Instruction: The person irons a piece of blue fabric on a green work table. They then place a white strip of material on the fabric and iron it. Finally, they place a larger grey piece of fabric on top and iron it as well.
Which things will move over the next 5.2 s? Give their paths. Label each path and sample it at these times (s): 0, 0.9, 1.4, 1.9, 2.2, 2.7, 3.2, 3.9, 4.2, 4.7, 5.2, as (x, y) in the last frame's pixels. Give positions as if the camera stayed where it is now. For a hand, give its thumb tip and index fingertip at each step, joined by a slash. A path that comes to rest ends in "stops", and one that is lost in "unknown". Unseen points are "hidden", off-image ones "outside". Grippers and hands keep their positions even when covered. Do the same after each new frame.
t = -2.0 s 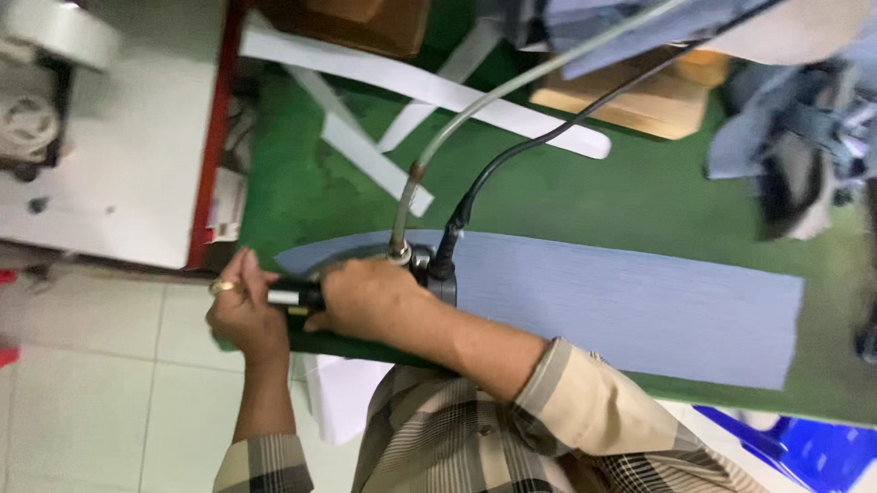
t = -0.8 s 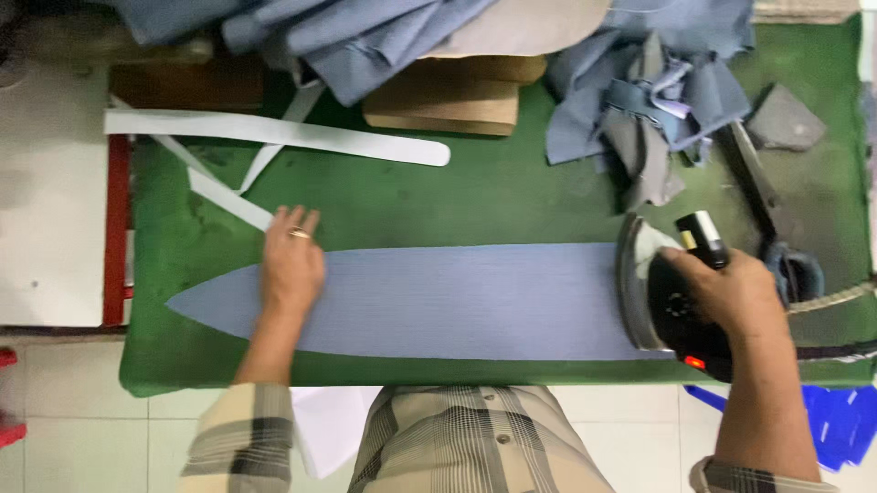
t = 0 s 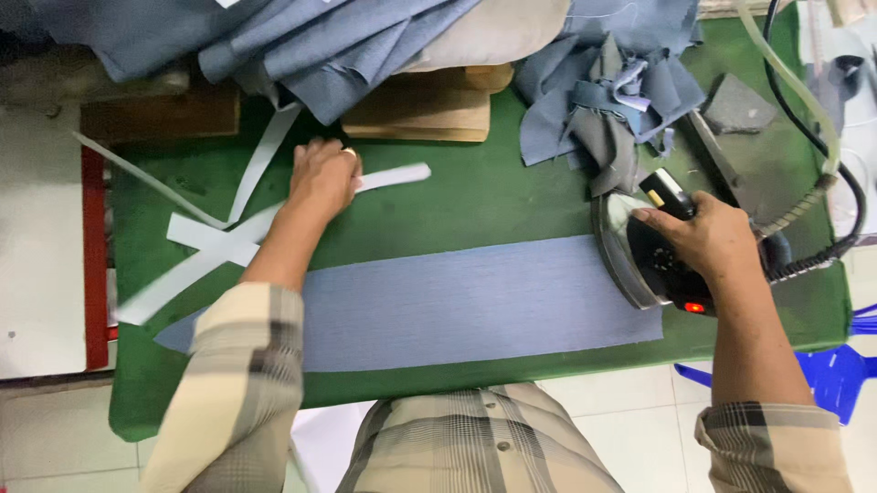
black steam iron: (665, 251) (668, 251) (668, 251) (668, 251) (668, 251) (668, 251) (670, 249) (760, 305) (742, 309) (739, 311) (710, 317)
long white strip with rounded end: (267, 223) (420, 317) (444, 341) (463, 337) (452, 338) (459, 336) stops
left hand: (360, 183)/(355, 178) (413, 330)/(442, 302) (432, 338)/(430, 330) (446, 279)/(441, 275) (301, 254)/(261, 271) (502, 368)/(503, 362) (603, 376)/(603, 344) (638, 378)/(621, 331) (627, 381)/(610, 329) (632, 388)/(616, 334) (567, 387)/(539, 334)
right hand: (639, 210)/(687, 228) (631, 328)/(634, 313) (617, 318)/(626, 321) (594, 350)/(592, 337) (591, 350)/(589, 335) (651, 328)/(647, 315) (664, 240)/(671, 233) (776, 287)/(789, 305) (760, 290)/(771, 307) (746, 297)/(761, 312) (713, 316)/(736, 321)

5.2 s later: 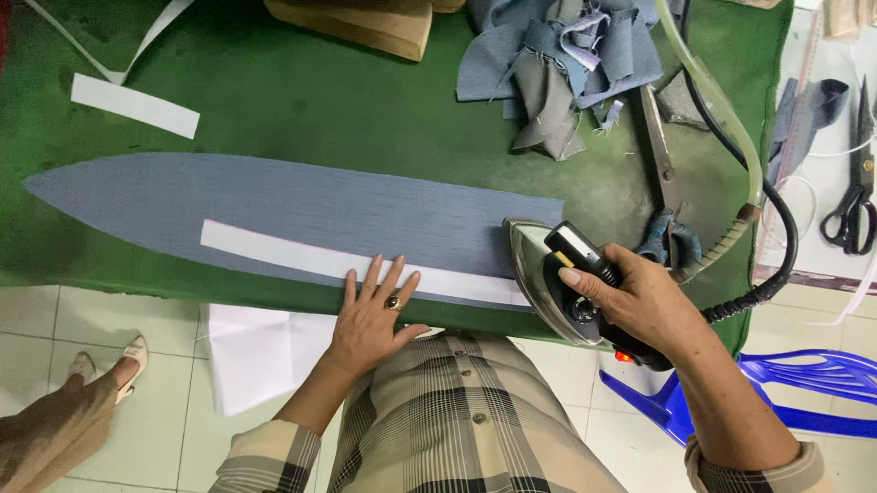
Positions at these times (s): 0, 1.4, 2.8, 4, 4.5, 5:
black steam iron: (581, 290) (562, 295) (601, 274) (561, 296) (541, 297) (540, 296)
right hand: (565, 278)/(592, 292) (542, 319)/(564, 305) (592, 272)/(616, 275) (549, 323)/(567, 304) (529, 323)/(544, 306) (526, 323)/(542, 307)

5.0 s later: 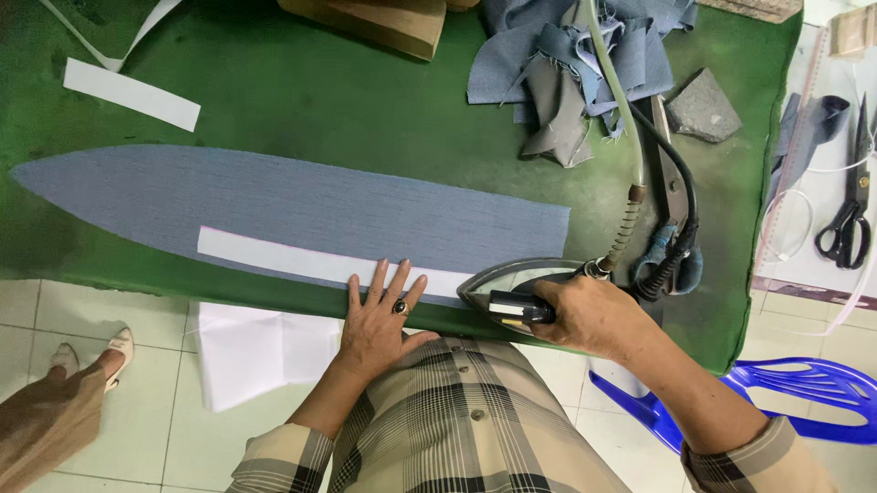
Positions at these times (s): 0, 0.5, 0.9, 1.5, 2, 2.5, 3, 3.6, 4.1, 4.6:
black steam iron: (545, 301) (530, 295) (526, 293) (521, 294) (518, 293) (518, 298) (515, 290) (533, 292) (539, 283) (554, 279)
left hand: (440, 337)/(427, 278) (439, 336)/(424, 276) (434, 336)/(419, 276) (408, 330)/(396, 267) (310, 291)/(285, 235) (153, 230)/(96, 199) (401, 334)/(420, 277) stops
right hand: (534, 330)/(550, 313) (515, 326)/(528, 306) (511, 326)/(522, 305) (485, 329)/(510, 308) (501, 325)/(517, 305) (511, 325)/(514, 303) (497, 321)/(520, 307) (504, 318)/(522, 309) (517, 283)/(535, 279) (550, 258)/(571, 265)

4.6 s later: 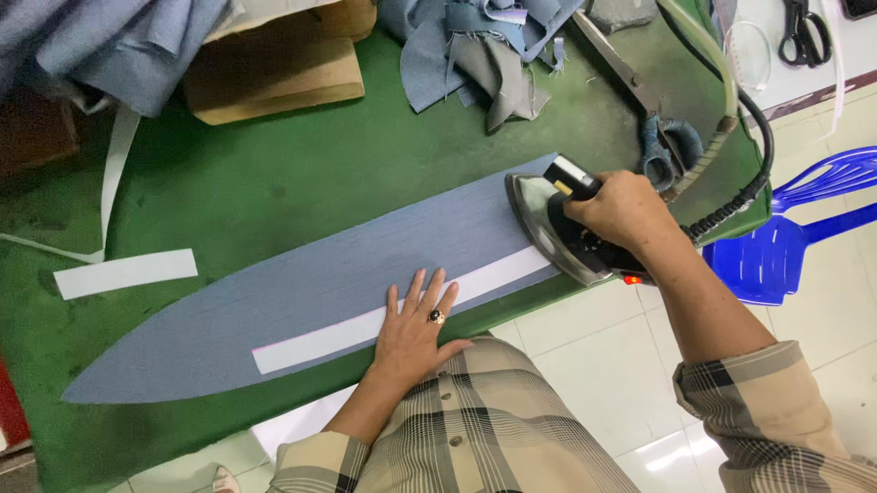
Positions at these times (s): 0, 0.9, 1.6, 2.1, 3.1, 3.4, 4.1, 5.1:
black steam iron: (578, 226) (564, 251) (524, 269) (508, 273) (508, 272) (509, 274) (498, 276) (582, 246)
left hand: (473, 345)/(458, 284) (472, 350)/(451, 287) (424, 373)/(406, 312) (417, 373)/(396, 313) (417, 369)/(396, 312) (417, 367)/(398, 311) (444, 350)/(411, 292) (452, 348)/(425, 295)
right hand: (566, 211)/(586, 206) (545, 286)/(552, 268) (500, 307)/(506, 288) (482, 315)/(487, 295) (481, 312)/(486, 296) (484, 312)/(487, 292) (484, 301)/(490, 290) (570, 281)/(576, 262)

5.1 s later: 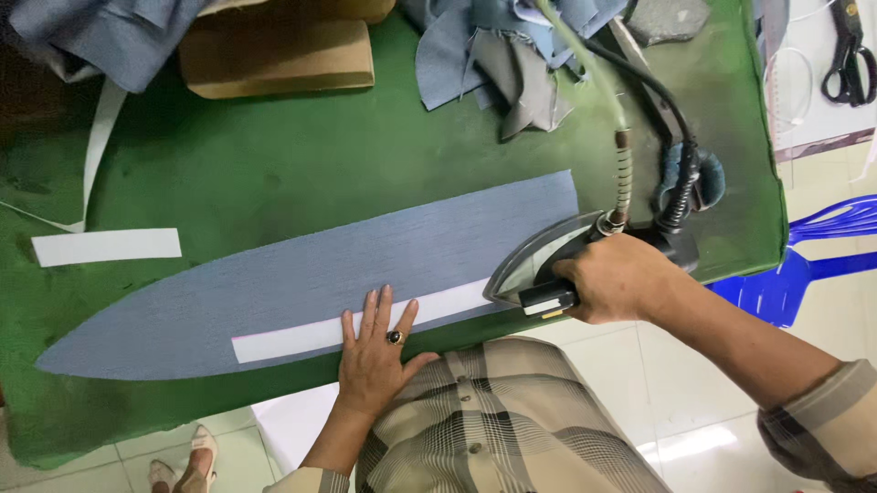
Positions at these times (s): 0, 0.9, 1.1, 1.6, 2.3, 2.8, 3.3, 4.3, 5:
black steam iron: (586, 268) (578, 265) (576, 263) (590, 246) (610, 222) (614, 218) (621, 227) stops
short white strip: (107, 246) (107, 246) (107, 246) (107, 246) (107, 246) (107, 246) (107, 246) outside (182, 117)
grey fabric piece: (522, 88) (522, 88) (516, 76) (247, 176) (265, 292) (373, 252) (373, 252) (363, 253) (358, 237)
thin tangled blue fabric scrap: hidden hidden hidden hidden (303, 208) (274, 171) (218, 69) (223, 96) (223, 96)
left hand: (438, 358)/(416, 301) (531, 140)/(503, 103) (509, 116)/(501, 107) outside (460, 276)/(443, 257) (300, 183)/(254, 168) (221, 107)/(175, 67) outside (380, 296)/(360, 241)
right hand: (569, 310)/(578, 288) (570, 303)/(568, 278) (568, 299)/(563, 277) (567, 250)/(579, 234) (583, 210)/(617, 189) (577, 208)/(615, 152) (478, 319)/(466, 278) (488, 291)/(483, 286) (552, 259)/(557, 240)

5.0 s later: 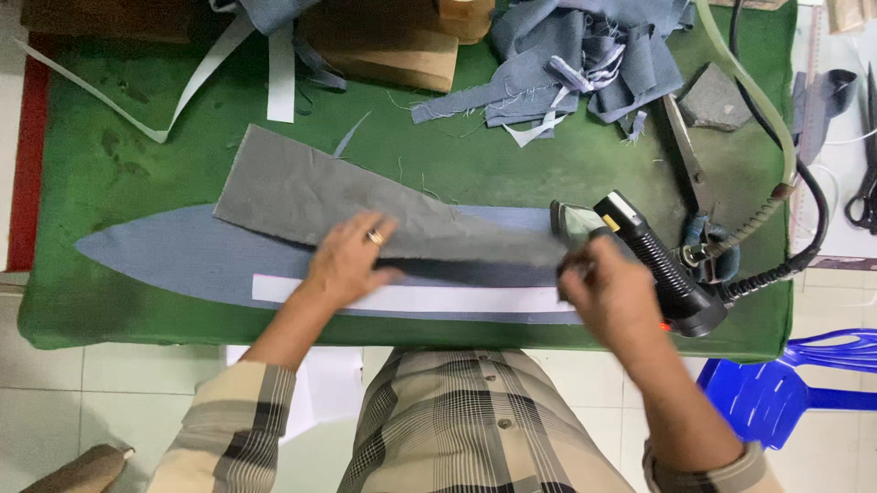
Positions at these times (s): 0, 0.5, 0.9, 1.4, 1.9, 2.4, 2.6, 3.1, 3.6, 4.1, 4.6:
black steam iron: (639, 267) (639, 267) (626, 267) (714, 269) (717, 299) (592, 305) (575, 302) (537, 304) (520, 298) (585, 302) (526, 300)
grey fabric piece: (397, 216) (395, 265) (411, 281) (409, 280) (429, 284) (439, 280) stops
left hand: (400, 275)/(397, 221) (192, 286)/(205, 270) (416, 315)/(428, 287) (578, 333)/(571, 323) (612, 362)/(599, 344) (481, 313)/(464, 269) (442, 310)/(417, 267) (333, 304)/(288, 269) (409, 300)/(391, 256) (353, 284)/(320, 240) (311, 282)/(290, 234)
right hand: (566, 280)/(575, 264) (577, 329)/(565, 317) (624, 259)/(659, 222) (704, 250)/(740, 258) (707, 286)/(719, 278) (571, 334)/(572, 307) (552, 332)/(559, 307) (510, 332)/(518, 311) (492, 327)/(502, 304) (563, 327)/(577, 306) (503, 329)/(499, 294)

